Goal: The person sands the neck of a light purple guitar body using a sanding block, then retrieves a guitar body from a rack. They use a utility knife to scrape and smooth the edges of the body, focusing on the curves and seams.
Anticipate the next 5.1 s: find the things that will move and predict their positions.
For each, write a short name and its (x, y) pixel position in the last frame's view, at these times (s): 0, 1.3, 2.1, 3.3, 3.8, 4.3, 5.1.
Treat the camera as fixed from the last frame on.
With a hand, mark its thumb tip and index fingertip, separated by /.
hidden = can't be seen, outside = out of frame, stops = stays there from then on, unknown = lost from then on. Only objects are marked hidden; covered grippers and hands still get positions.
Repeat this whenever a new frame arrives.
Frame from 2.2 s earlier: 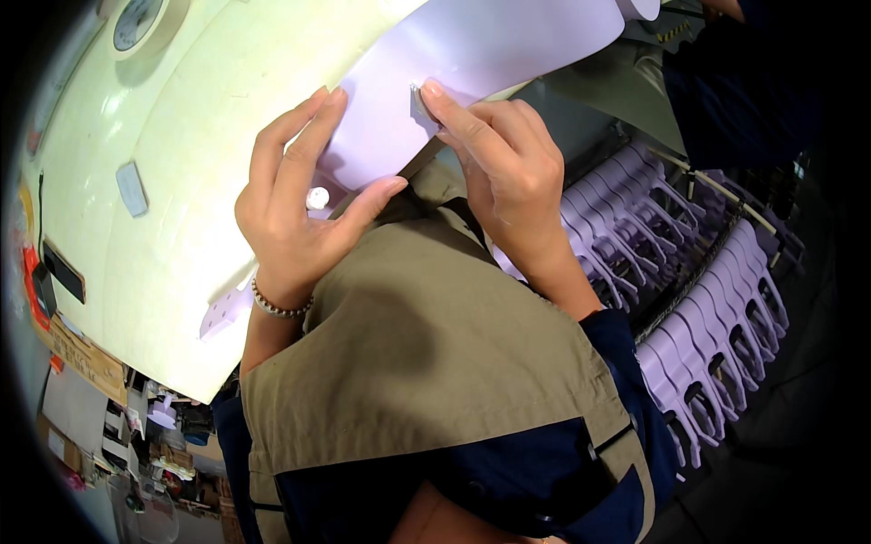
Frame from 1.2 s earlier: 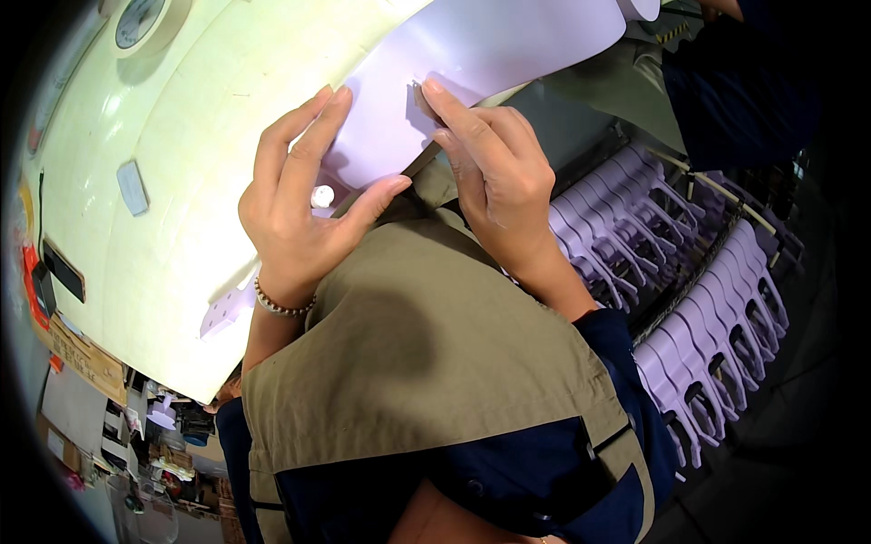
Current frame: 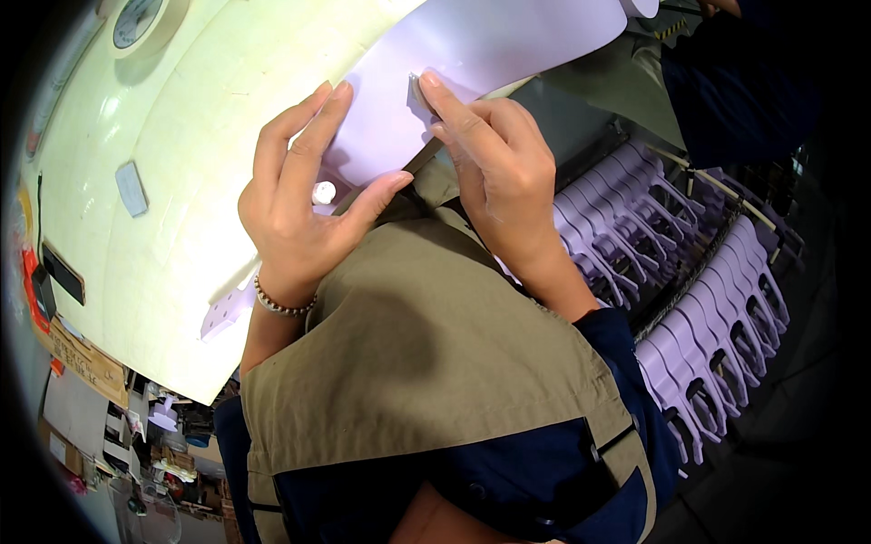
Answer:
utility knife blade with yellow taped grip: (419, 91) (453, 98) (462, 73) (451, 71) (455, 73) (482, 58) (479, 53)
right hand: (448, 131)/(428, 77) (454, 135)/(457, 84) (475, 126)/(465, 69) (463, 121)/(453, 65) (472, 123)/(461, 69) (491, 107)/(488, 53) (501, 107)/(487, 51)

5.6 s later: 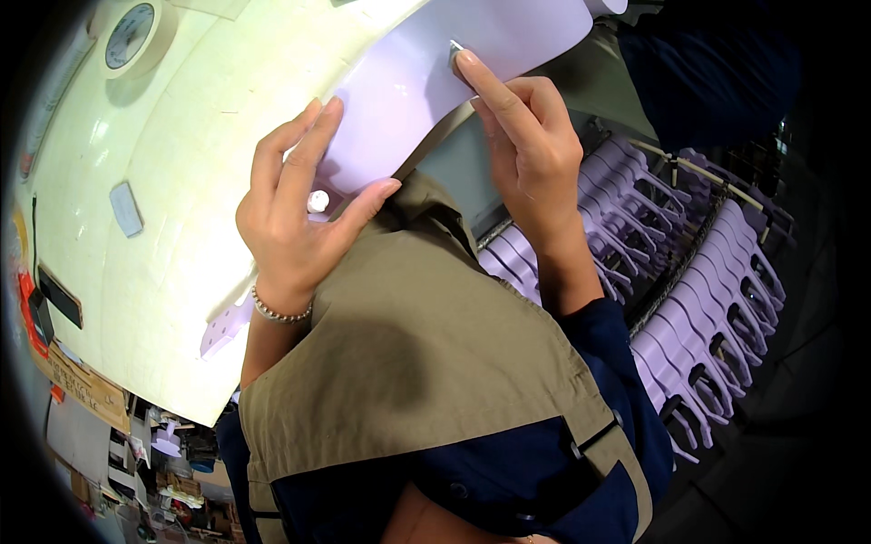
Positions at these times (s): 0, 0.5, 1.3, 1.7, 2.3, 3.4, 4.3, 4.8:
utility knife blade with yellow taped grip: (459, 63) (462, 90) (468, 85) (471, 86) (469, 81) (477, 108) (490, 85) (468, 82)
right hand: (476, 110)/(461, 57) (476, 129)/(467, 87) (493, 133)/(474, 84) (488, 133)/(474, 86) (495, 133)/(476, 82) (494, 130)/(481, 89) (493, 109)/(499, 104) (495, 124)/(478, 83)

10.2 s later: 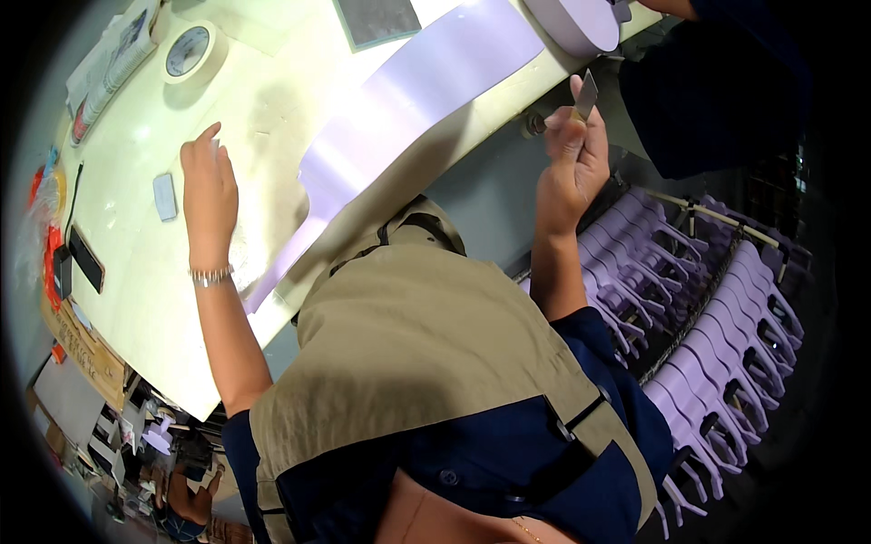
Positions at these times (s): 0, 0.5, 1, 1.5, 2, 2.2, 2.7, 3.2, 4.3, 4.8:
light purple ukulele: (378, 120) (388, 114) (303, 141) (152, 345) (161, 265) (174, 301) (195, 299) (218, 289) (234, 222) (181, 319)
utility knife blade with yellow taped grip: (585, 99) (592, 74) (500, 40) (300, 221) (309, 87) (319, 97) (374, 90) (389, 94) hidden (409, 103)
white filler syringe: (253, 160) (219, 136) stops
left hand: (222, 146)/(217, 126) (301, 212)/(305, 201) (230, 263)/(243, 250) (142, 352)/(144, 340) (131, 345)/(130, 316) (117, 355)/(115, 327) (110, 365)/(106, 346) (97, 408)/(88, 378) (85, 409)/(82, 290) (71, 393)/(65, 336)
right hand: (576, 117)/(574, 82) (584, 78)/(563, 68) (496, 39)/(472, 42) (294, 249)/(279, 262) (301, 115)/(281, 137) (318, 118)/(291, 142) (373, 102)/(349, 113) (385, 107)/(364, 113) (430, 109)/(411, 107) (402, 114)/(386, 121)

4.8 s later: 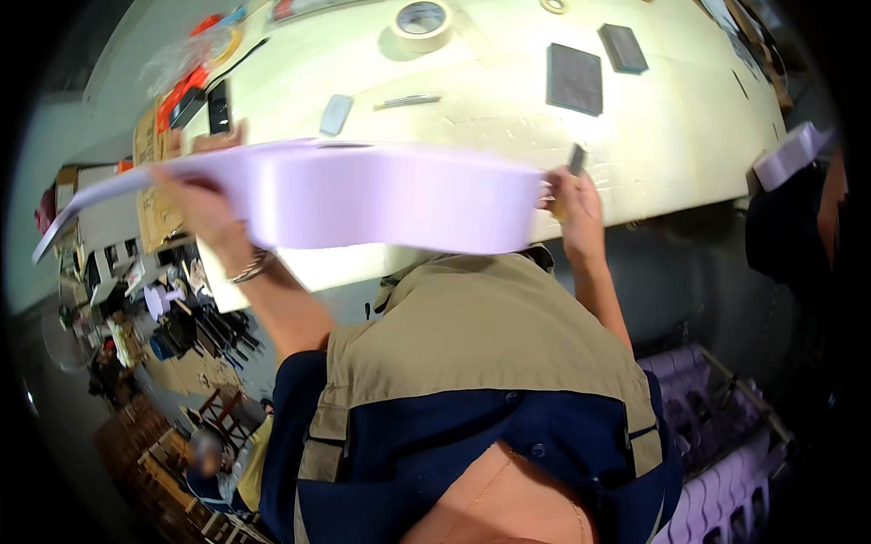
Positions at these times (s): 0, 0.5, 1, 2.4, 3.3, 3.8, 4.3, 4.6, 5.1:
light purple ukulele: (333, 194) (261, 197) (437, 189) (494, 171) (500, 178) (471, 188) (472, 178) (472, 175) (477, 165)
utility knife blade with yellow taped grip: (574, 166) (438, 97) (647, 243) (600, 166) (564, 173) (570, 191) (558, 189) (554, 187) (544, 188)
white filler syringe: (408, 102) (418, 96) (620, 203) (566, 141) (563, 161) (529, 143) (547, 144) (549, 135) (550, 130)
left hand: (149, 173)/(181, 133) (233, 69)/(275, 58) (545, 160)/(527, 173) (567, 159)/(561, 150) (566, 177)/(557, 164) (540, 177)/(539, 161) (558, 159)/(535, 171) (559, 144)/(540, 169) (562, 138)/(547, 166)
right hand: (566, 171)/(550, 170) (437, 98)/(441, 89) (626, 225)/(624, 223) (598, 162)/(601, 169) (572, 176)/(564, 181) (570, 201)/(574, 179) (552, 206)/(563, 175) (550, 200)/(557, 177) (538, 198)/(545, 174)

